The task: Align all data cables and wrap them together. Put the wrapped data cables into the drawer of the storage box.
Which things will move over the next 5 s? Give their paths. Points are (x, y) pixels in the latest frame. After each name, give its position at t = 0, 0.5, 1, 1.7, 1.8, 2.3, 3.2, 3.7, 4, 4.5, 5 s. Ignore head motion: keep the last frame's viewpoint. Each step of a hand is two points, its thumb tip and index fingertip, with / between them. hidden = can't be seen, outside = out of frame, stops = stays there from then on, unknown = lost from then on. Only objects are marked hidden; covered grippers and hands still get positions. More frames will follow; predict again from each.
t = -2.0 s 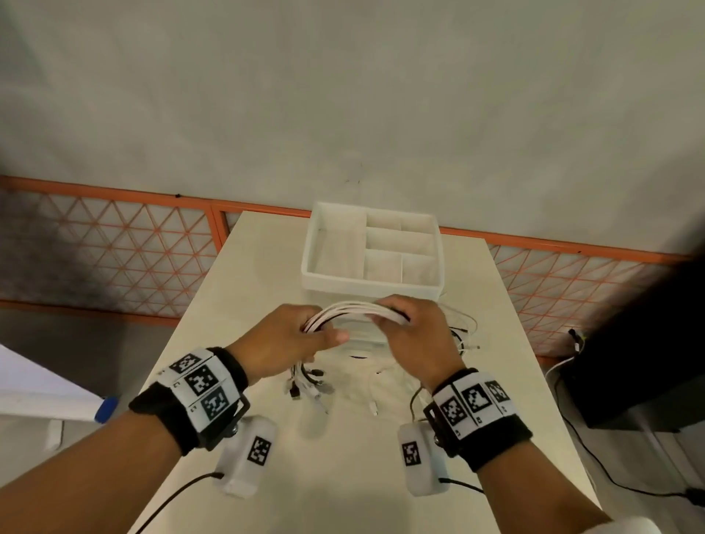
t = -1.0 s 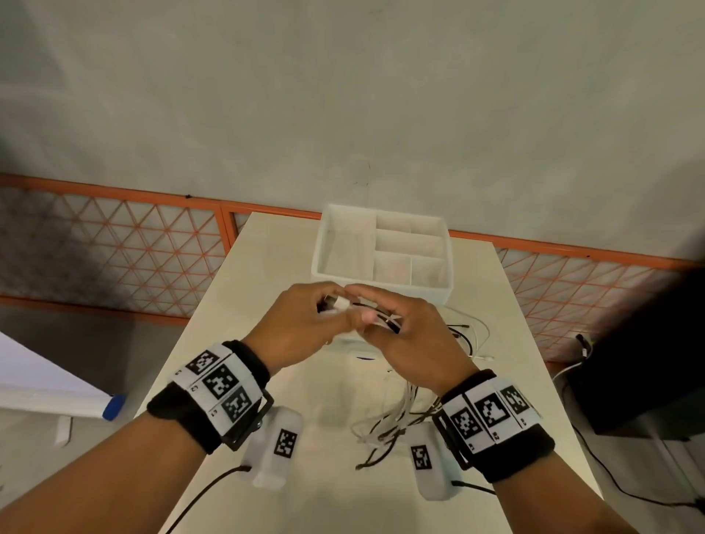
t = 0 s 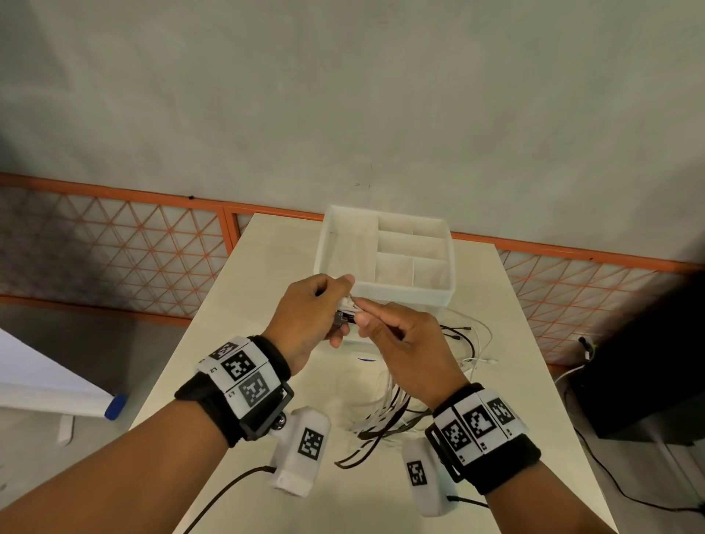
bundle of black and white data cables: (383, 412) (375, 317) (365, 307) (369, 309) (370, 309) (367, 313) (366, 314) (374, 324) (387, 321) (366, 307) (352, 290)
left hand: (353, 275)/(350, 303) (350, 289)/(347, 296) (350, 287)/(343, 291) (349, 285)/(342, 272) (349, 284)/(348, 282) (341, 283)/(355, 287) (344, 287)/(347, 302) (355, 279)/(337, 278) (392, 287)/(390, 330) (351, 275)/(344, 317) (398, 279)/(396, 319)
right hand: (362, 314)/(354, 292) (365, 324)/(364, 328) (369, 314)/(369, 302) (363, 318)/(366, 296) (366, 317)/(367, 297) (369, 321)/(356, 301) (369, 319)/(353, 294) (361, 327)/(385, 347) (359, 324)/(366, 320) (394, 307)/(387, 334) (360, 321)/(346, 321)

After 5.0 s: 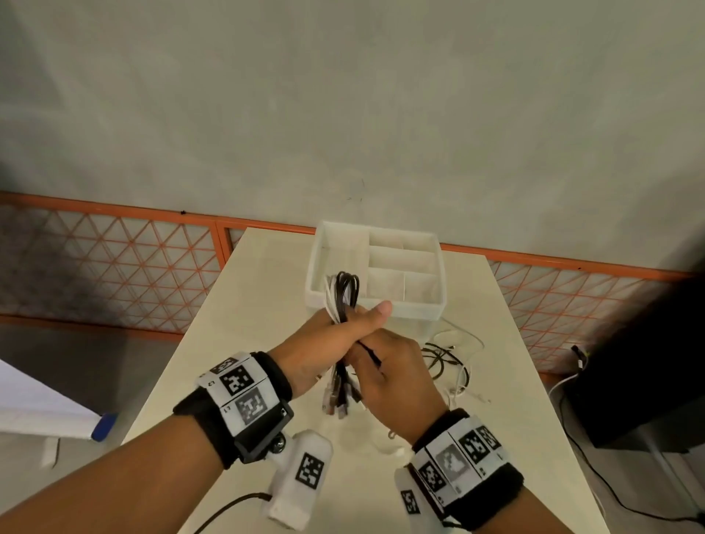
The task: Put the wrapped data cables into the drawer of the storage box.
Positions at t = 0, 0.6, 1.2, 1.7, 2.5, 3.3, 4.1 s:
bundle of black and white data cables: (343, 308) (369, 323) (338, 306) (307, 333) (334, 316) (347, 312) (368, 343)
left hand: (387, 298)/(387, 336) (388, 349)/(373, 377) (363, 313)/(379, 328) (338, 266)/(333, 299) (361, 308)/(355, 341) (382, 317)/(379, 327) (394, 361)/(379, 368)
right hand: (352, 339)/(338, 339) (389, 324)/(356, 307) (342, 367)/(364, 392) (381, 367)/(405, 391) (395, 310)/(383, 325) (354, 367)/(359, 378) (409, 355)/(416, 361)

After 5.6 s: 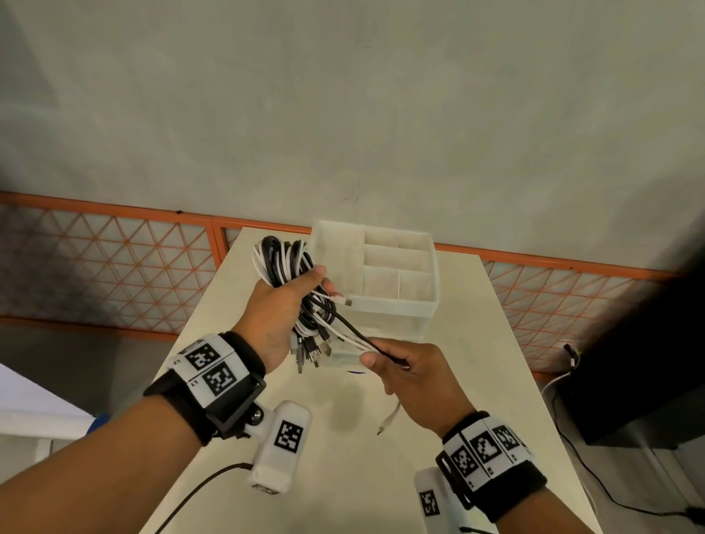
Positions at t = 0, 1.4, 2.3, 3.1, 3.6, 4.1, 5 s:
bundle of black and white data cables: (303, 299) (339, 312) (339, 337) (340, 341) (348, 323) (348, 324) (352, 344)
left hand: (325, 270)/(329, 281) (375, 296)/(381, 311) (363, 321)/(372, 325) (361, 328)/(376, 318) (361, 340)/(378, 332) (368, 342)/(376, 332) (368, 355)/(365, 345)
right hand: (366, 353)/(355, 339) (360, 314)/(350, 325) (352, 320)/(372, 295) (365, 317)/(366, 296) (337, 373)/(348, 290) (337, 368)/(348, 287) (335, 390)/(342, 325)

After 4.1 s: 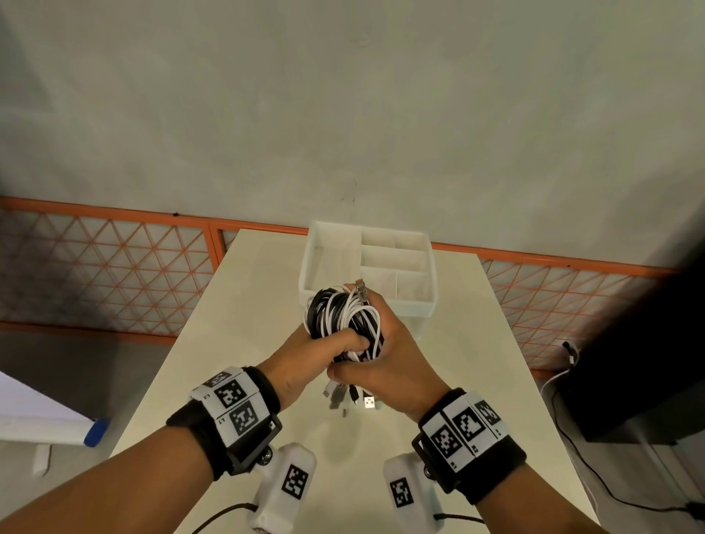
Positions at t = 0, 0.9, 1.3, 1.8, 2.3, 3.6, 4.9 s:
bundle of black and white data cables: (345, 326) (349, 345) (348, 353) (344, 339) (344, 345) (343, 373) (346, 374)
left hand: (365, 343)/(373, 333) (366, 356)/(363, 347) (355, 374)/(363, 364) (351, 348)/(354, 347) (353, 364)/(356, 355) (348, 356)/(356, 366) (355, 376)/(357, 369)
right hand: (334, 370)/(344, 289) (333, 392)/(340, 326) (342, 398)/(338, 336) (323, 391)/(341, 316) (337, 390)/(343, 336) (341, 391)/(333, 323) (355, 374)/(337, 322)

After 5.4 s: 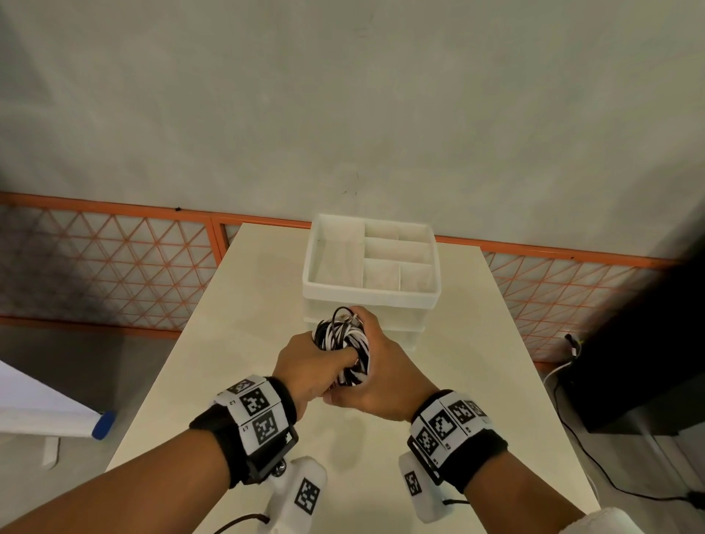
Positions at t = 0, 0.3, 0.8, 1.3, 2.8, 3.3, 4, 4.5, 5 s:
bundle of black and white data cables: (344, 345) (343, 341) (338, 336) (342, 339) (367, 332) (342, 357) (360, 363) (367, 356) (357, 338)
translucent plastic drawer: hidden hidden hidden hidden (350, 354) (348, 351) (360, 352) (359, 353) (360, 344)
left hand: (353, 361)/(357, 355) (359, 361)/(348, 340) (346, 348)/(346, 342) (355, 370)/(357, 350) (343, 371)/(342, 348) (324, 350)/(319, 328) (355, 367)/(356, 355) (357, 365)/(356, 348) (360, 357)/(348, 335)
right hand: (327, 395)/(344, 308) (331, 391)/(340, 310) (320, 386)/(341, 303) (338, 376)/(342, 305) (371, 369)/(366, 307) (361, 385)/(335, 334) (355, 373)/(348, 352) (360, 396)/(371, 367) (366, 363)/(370, 354)

